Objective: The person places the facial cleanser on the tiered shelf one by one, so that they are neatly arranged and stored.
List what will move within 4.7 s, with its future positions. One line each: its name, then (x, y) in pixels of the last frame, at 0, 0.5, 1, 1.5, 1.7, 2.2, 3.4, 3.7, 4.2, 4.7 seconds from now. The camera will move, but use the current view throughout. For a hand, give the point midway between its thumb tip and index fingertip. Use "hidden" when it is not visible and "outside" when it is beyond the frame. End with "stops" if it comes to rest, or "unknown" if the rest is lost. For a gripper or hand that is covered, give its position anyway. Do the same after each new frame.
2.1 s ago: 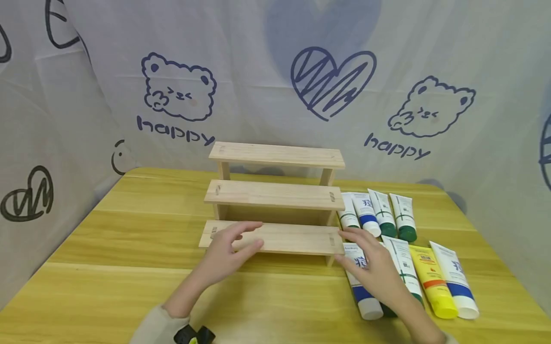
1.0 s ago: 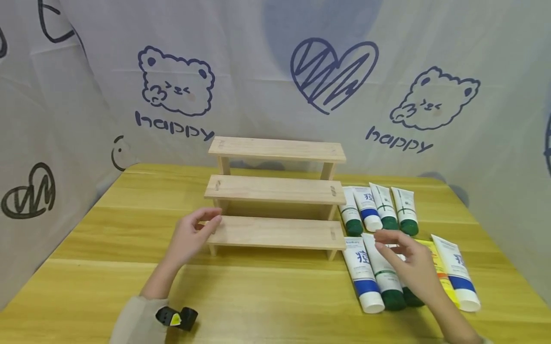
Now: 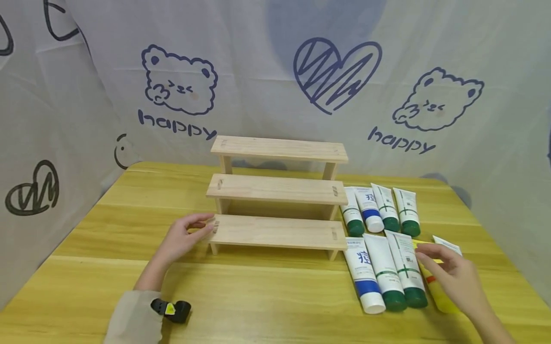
white tube with blue band: (449, 247) (449, 247) (449, 247) (449, 247) (449, 247) (453, 273) (457, 264) (467, 255) (467, 239) (451, 225)
right hand: (408, 248) (429, 250) (445, 249) (450, 255) (448, 257) (443, 262) (445, 245) (452, 237) (453, 226) (443, 214)

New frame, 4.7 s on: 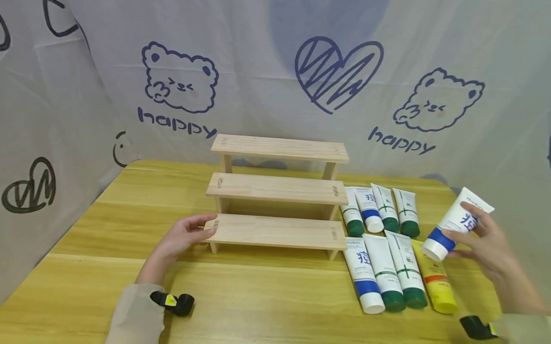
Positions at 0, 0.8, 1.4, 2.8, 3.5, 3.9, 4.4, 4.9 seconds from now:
white tube with blue band: (455, 226) (414, 198) (385, 186) (324, 159) (306, 140) (304, 132) (298, 120) (280, 115)
right hand: (443, 215) (406, 188) (379, 180) (323, 156) (303, 141) (300, 135) (290, 124) (273, 122)

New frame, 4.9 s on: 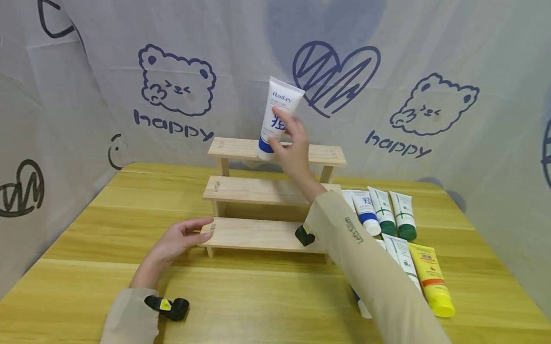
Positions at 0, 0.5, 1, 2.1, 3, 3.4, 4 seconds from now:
white tube with blue band: (278, 118) (267, 116) (266, 116) (238, 112) stops
right hand: (271, 125) (264, 123) (268, 138) (241, 146) (256, 148) (273, 152) (296, 166)

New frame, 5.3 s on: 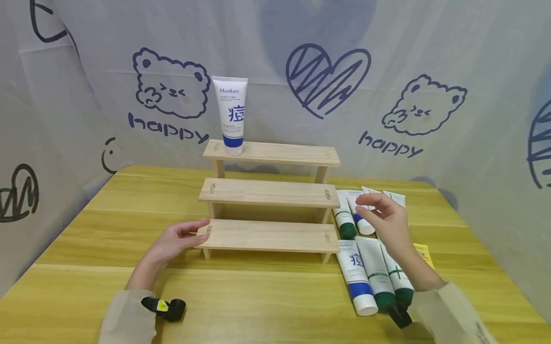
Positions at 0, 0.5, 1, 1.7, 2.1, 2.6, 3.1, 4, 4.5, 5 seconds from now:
yellow cleanser tube: (424, 256) (424, 256) (424, 256) (424, 256) (424, 256) (421, 274) (422, 268) (425, 253) (410, 237) (394, 221)
right hand: (354, 202) (378, 219) (398, 235) (415, 253) (412, 258) (406, 260) unknown

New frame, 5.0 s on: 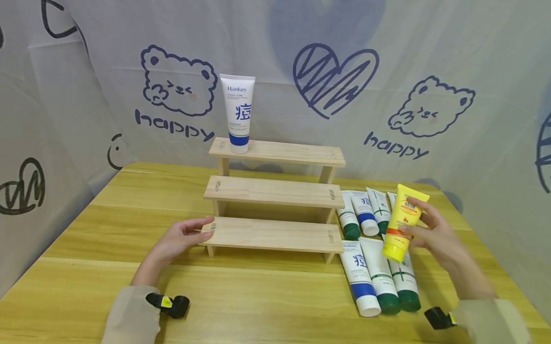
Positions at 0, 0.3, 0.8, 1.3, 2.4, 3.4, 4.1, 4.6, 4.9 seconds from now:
yellow cleanser tube: (404, 223) (390, 213) (369, 195) (350, 171) (322, 133) (297, 120) (288, 120) (277, 117) (277, 117)
right hand: (393, 207) (384, 198) (365, 181) (349, 162) (319, 130) (301, 116) (288, 136) (281, 135) (286, 137)

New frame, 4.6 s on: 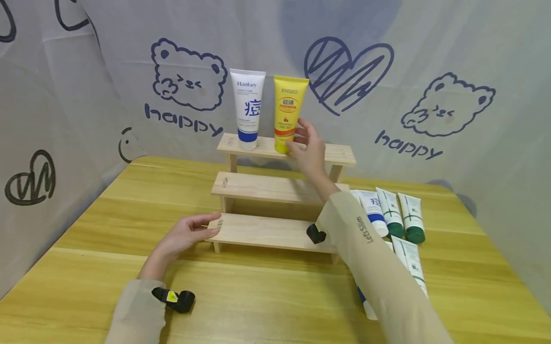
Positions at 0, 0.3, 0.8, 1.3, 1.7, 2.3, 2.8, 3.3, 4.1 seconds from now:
right hand: (290, 132) (295, 135) (304, 139) (312, 144) (326, 153) (342, 170) (356, 185) (370, 201) (390, 231)

